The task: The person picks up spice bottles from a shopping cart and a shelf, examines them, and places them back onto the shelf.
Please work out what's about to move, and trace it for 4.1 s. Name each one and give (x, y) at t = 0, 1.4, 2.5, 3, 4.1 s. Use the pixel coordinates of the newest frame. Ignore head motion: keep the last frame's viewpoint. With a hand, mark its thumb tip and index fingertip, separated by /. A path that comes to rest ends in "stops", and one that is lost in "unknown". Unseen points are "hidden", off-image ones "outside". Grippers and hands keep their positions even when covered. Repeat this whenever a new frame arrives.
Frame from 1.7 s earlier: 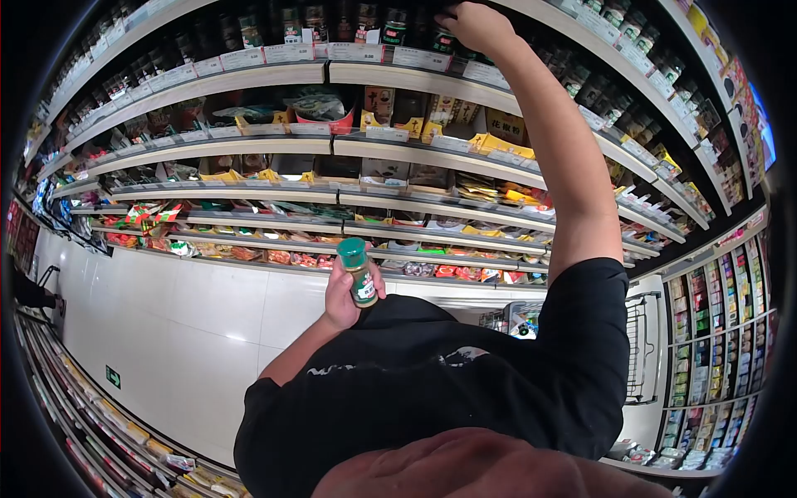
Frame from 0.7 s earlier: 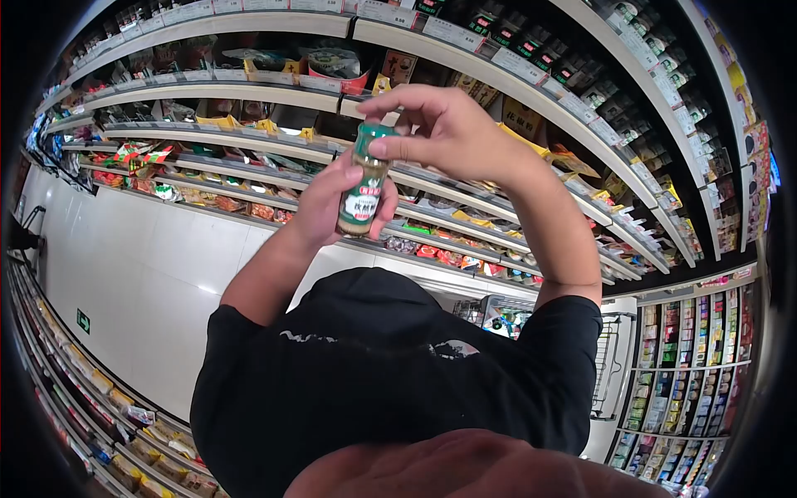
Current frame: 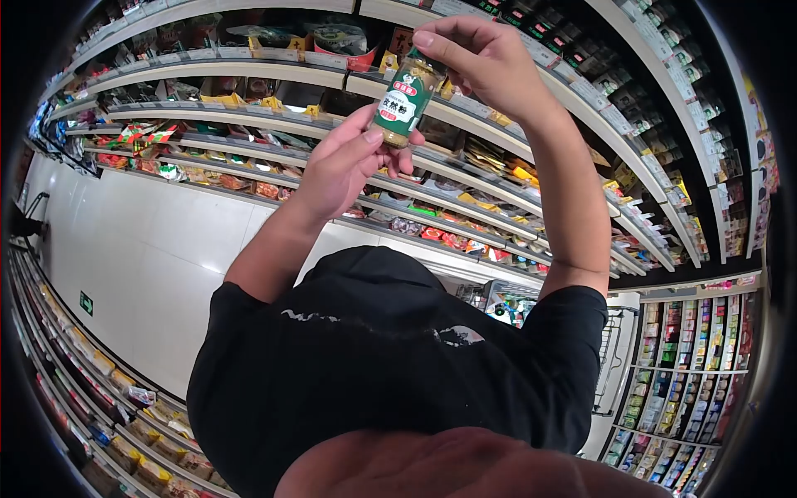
green-capped spice bottle with dark green label: (406, 97) (605, 224) (701, 194) (697, 171) (713, 196)
left hand: (375, 130)/(404, 107) (508, 207)/(525, 163) (462, 220)/(456, 176) (440, 233)/(426, 192) (446, 226)/(436, 186)
right hand: (422, 43)/(421, 44) (619, 224)/(621, 197) (713, 206)/(718, 203) (712, 177)/(717, 174) (725, 201)/(728, 202)

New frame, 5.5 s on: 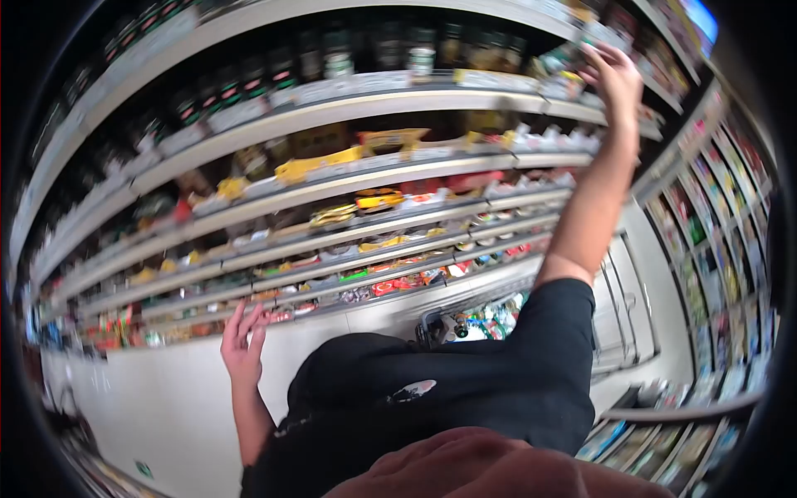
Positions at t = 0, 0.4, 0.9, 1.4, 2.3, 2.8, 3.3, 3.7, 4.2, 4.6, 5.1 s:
green-capped spice bottle with dark green label: (563, 59) (358, 202) (175, 335) (151, 354) (125, 327) (56, 205) (73, 193) (85, 183) (88, 177) (83, 185) (85, 184)
left hand: (262, 327)/(242, 301) (264, 331)/(247, 299) (195, 357)/(202, 340) (160, 366)/(157, 342) (145, 358)/(143, 338) (140, 357)/(140, 341) (142, 350)/(141, 334) (143, 347)/(143, 333) (148, 347)/(147, 334) stops
right hand: (584, 45)/(591, 44) (402, 179)/(393, 119) (179, 336)/(170, 316) (161, 352)/(158, 336) (128, 315)/(127, 298) (52, 205)/(53, 187) (70, 195)/(71, 179) (79, 180)/(82, 162) (84, 169)/(86, 159) (77, 178)/(82, 167) (79, 177)/(85, 167)

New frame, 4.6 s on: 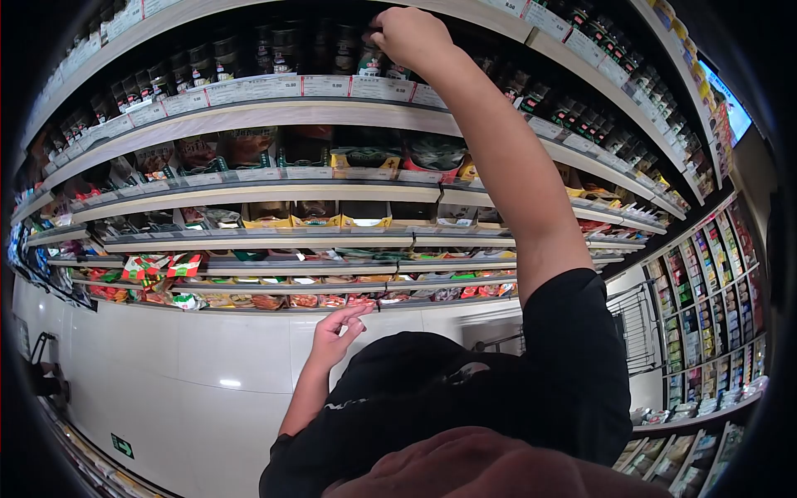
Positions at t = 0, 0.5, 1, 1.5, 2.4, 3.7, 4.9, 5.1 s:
green-capped five-spice bottle with white label: hidden hidden hidden hidden hidden hidden (499, 278) (470, 282)
left hand: (361, 326)/(363, 308) (365, 325)/(368, 308) (376, 326)/(381, 311) (496, 309)/(491, 296) (594, 312)/(583, 304) (589, 308)/(576, 301) (514, 293)/(510, 284) (483, 282)/(484, 288)
right hand: (374, 38)/(380, 32) (370, 39)/(384, 36) (451, 187)/(457, 163) (569, 337)/(574, 337) (582, 348)/(585, 344) (590, 352)/(589, 347) (583, 291)/(563, 291) (569, 301)/(552, 280)

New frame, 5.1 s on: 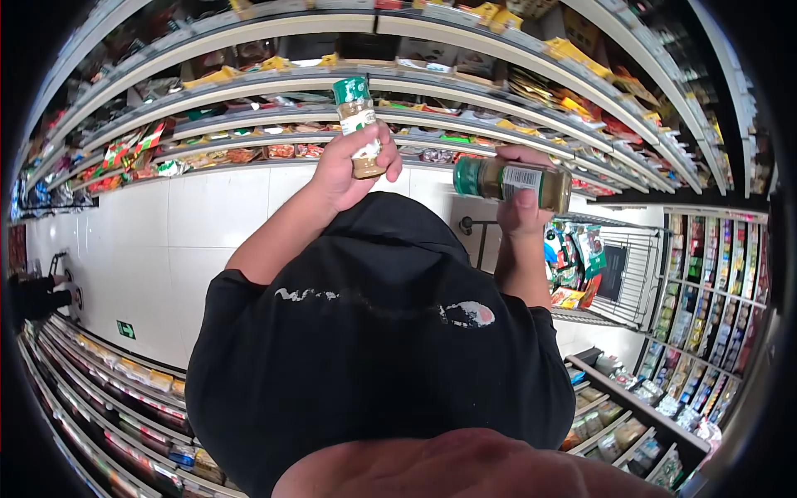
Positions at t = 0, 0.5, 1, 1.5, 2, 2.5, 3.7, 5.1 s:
green-capped bottle of yellowish spice: (512, 182) (372, 150) (406, 156) (568, 176) (581, 179) (504, 143) (298, 117) (590, 167)
green-capped five-spice bottle with white label: (359, 126) (319, 149) (354, 138) (470, 155) (535, 185) (454, 156) (236, 155) (515, 146)
left hand: (377, 127)/(386, 137) (338, 155)/(354, 130) (385, 145)/(392, 125) (500, 172)/(497, 153) (552, 210)/(546, 191) (489, 180)/(471, 159) (270, 162)/(261, 146) (527, 154)/(524, 145)
right hand: (518, 192)/(504, 150) (353, 171)/(374, 121) (387, 199)/(423, 141) (567, 188)/(546, 178) (594, 192)/(535, 157) (510, 159)/(464, 119) (315, 95)/(307, 90) (604, 180)/(600, 167)

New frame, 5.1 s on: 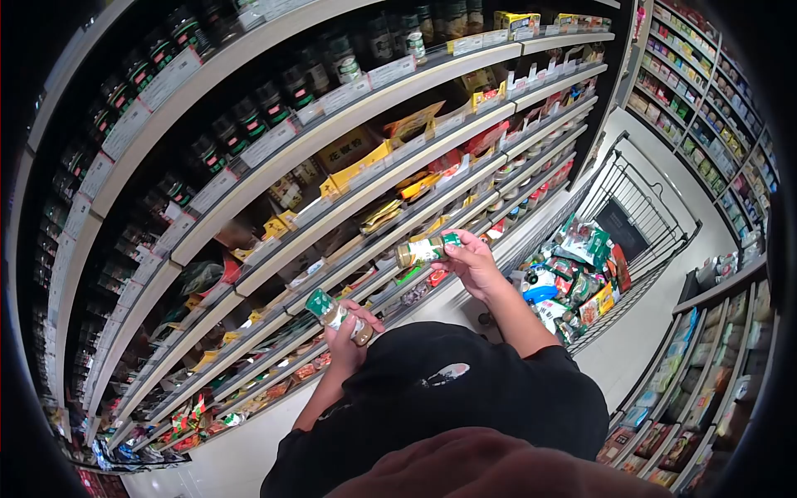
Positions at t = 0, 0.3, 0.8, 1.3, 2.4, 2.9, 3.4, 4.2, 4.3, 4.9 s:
green-capped bottle of yellowish spice: (428, 249) (461, 239) (521, 81) (459, 19) hidden hidden hidden hidden hidden hidden
green-capped five-spice bottle with white label: (340, 317) (352, 300) (360, 298) (352, 307) (338, 312) (308, 324) (304, 325) (365, 308) (366, 301) (357, 283)
left hand: (350, 316)/(353, 305) (356, 299)/(358, 280) (364, 297)/(377, 292) (357, 310)/(354, 297) (326, 321)/(335, 294) (290, 335)/(318, 311) (286, 335)/(298, 302) (389, 325)/(366, 297) (385, 323)/(365, 298) (346, 314)/(347, 285)
right hand: (448, 245)/(442, 233) (474, 225)/(469, 215) (540, 78)/(540, 66) (457, 15)/(465, 2) (442, 11)/(451, 4) (437, 10)/(448, 2) (439, 15)/(446, 0) (376, 318)/(360, 290) (376, 306)/(359, 282) (345, 241)/(339, 248)

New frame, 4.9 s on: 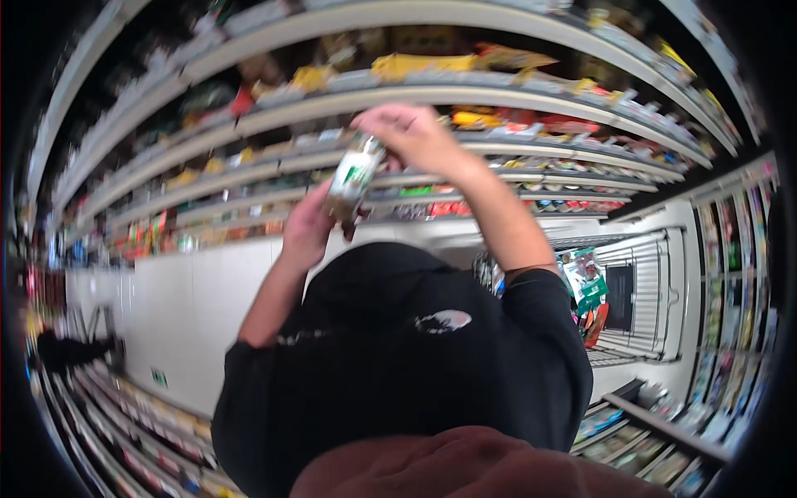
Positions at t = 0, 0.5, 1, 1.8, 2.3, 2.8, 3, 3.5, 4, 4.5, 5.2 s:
green-capped five-spice bottle with white label: (354, 176) (303, 182) (223, 193) (166, 237) (151, 266) (154, 258) (161, 251) (217, 244) (346, 194) outside outside
left hand: (322, 202)/(344, 171) (268, 213)/(284, 175) (204, 213)/(226, 187) (153, 272)/(179, 226) (148, 301)/(170, 287) (145, 291)/(175, 286) (150, 285)/(185, 282) (234, 290)/(248, 277) (321, 232)/(345, 231) (376, 213)/(391, 206) (365, 227)/(378, 217)
right hand: (366, 126)/(356, 130) (319, 140)/(315, 150) (218, 191)/(216, 168) (157, 232)/(164, 218) (144, 259)/(150, 252) (146, 254)/(155, 244) (149, 246)/(165, 237) (192, 227)/(203, 217) (352, 164)/(354, 162) outside outside

